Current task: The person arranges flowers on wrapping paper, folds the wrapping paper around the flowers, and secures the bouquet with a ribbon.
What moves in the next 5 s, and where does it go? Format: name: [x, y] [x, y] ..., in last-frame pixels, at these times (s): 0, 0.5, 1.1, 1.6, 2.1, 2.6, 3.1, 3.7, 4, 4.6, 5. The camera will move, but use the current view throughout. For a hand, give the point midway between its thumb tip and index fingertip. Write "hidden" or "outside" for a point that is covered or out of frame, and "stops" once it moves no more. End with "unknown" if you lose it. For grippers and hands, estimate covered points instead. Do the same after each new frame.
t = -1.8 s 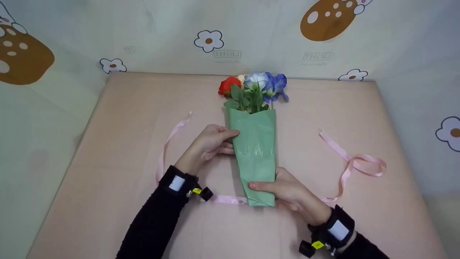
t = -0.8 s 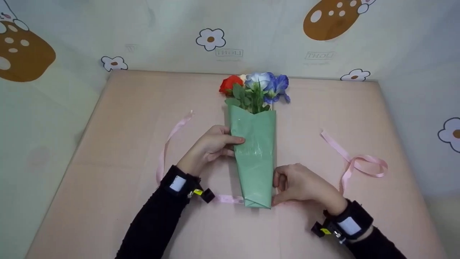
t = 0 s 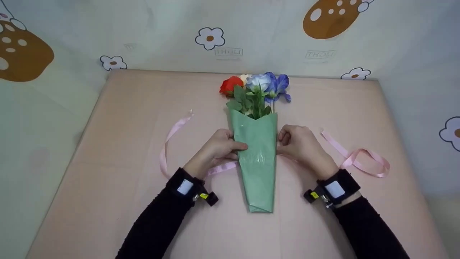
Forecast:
pink satin ribbon: [234, 165] [278, 154] [279, 162] stops
left hand: [243, 148] [225, 161] [208, 168] [202, 166] [198, 166] [194, 169] [190, 157] [204, 138] [195, 124] [209, 119] [210, 108]
right hand: [274, 149] [280, 159] [295, 165] [302, 162] [310, 170] [324, 169] [329, 160] [310, 143] [306, 145] [297, 137] [296, 137]

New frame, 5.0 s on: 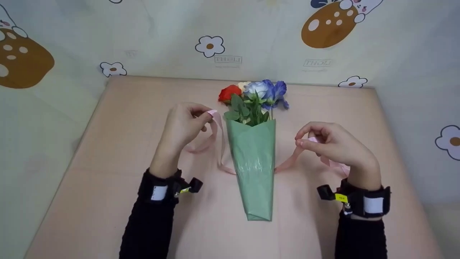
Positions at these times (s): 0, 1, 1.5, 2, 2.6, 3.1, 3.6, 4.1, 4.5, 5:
pink satin ribbon: [277, 170] [277, 169] [277, 169] [278, 161] [279, 161] [275, 162] [273, 160] [271, 159] stops
left hand: [210, 115] [208, 106] [218, 110] [271, 140] [275, 158] [270, 162] [266, 153] [261, 149] [260, 149] [258, 144]
right hand: [295, 145] [304, 144] [317, 142] [289, 144] [279, 136] [286, 128] [286, 126] [269, 139] [269, 148] [265, 146]

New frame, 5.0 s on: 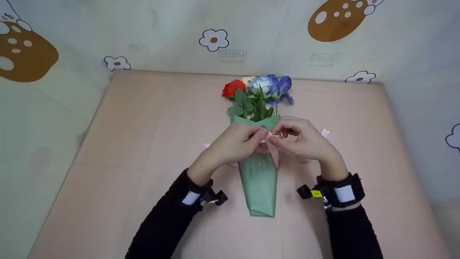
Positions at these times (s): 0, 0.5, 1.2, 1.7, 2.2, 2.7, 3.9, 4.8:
pink satin ribbon: [274, 152] [273, 148] [275, 147] [275, 146] [275, 145] [276, 146] [260, 164] [258, 169]
left hand: [262, 140] [262, 141] [251, 144] [244, 144] [236, 141] [232, 138] [178, 170] [235, 172]
right hand: [269, 142] [271, 143] [274, 139] [272, 140] [273, 139] [276, 143] [338, 170] [277, 171]

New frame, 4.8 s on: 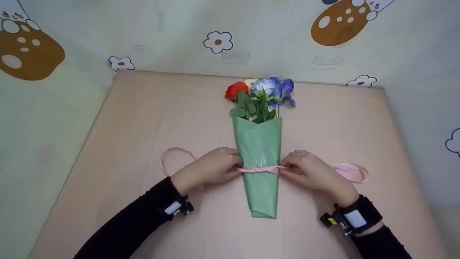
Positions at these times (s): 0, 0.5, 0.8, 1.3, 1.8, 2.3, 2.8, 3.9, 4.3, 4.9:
left hand: [237, 173] [231, 172] [220, 175] [198, 172] [195, 172] [202, 170] [230, 166] [219, 173] [219, 172] [216, 171]
right hand: [278, 173] [283, 170] [289, 173] [306, 176] [310, 178] [300, 175] [278, 170] [283, 175] [282, 169] [284, 174]

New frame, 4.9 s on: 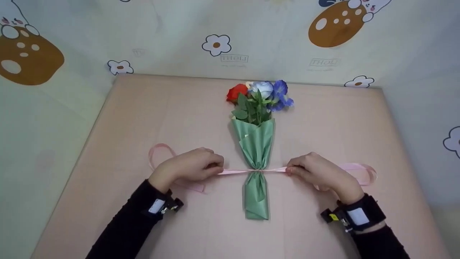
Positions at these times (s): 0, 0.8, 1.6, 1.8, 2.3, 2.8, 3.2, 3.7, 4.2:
left hand: [216, 173] [205, 172] [211, 140] [216, 129] [226, 112] [238, 110] [247, 116] [244, 120] [245, 117]
right hand: [284, 175] [286, 169] [294, 161] [298, 157] [301, 142] [300, 139] [303, 141] [320, 142] [324, 141]

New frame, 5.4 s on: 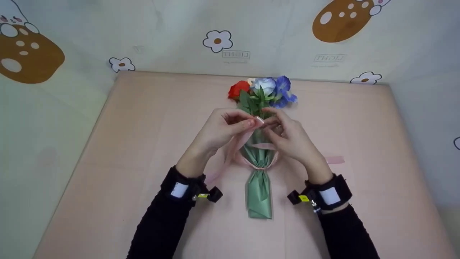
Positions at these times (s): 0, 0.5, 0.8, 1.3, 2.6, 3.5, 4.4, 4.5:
pink satin ribbon: [260, 167] [260, 167] [261, 154] [262, 154] [260, 153] [257, 155] [266, 158] [268, 154]
left hand: [254, 124] [264, 131] [266, 139] [265, 147] [232, 117] [199, 101] [270, 174] [270, 173]
right hand: [260, 123] [268, 129] [279, 125] [285, 123] [294, 127] [294, 126] [290, 126] [290, 126]

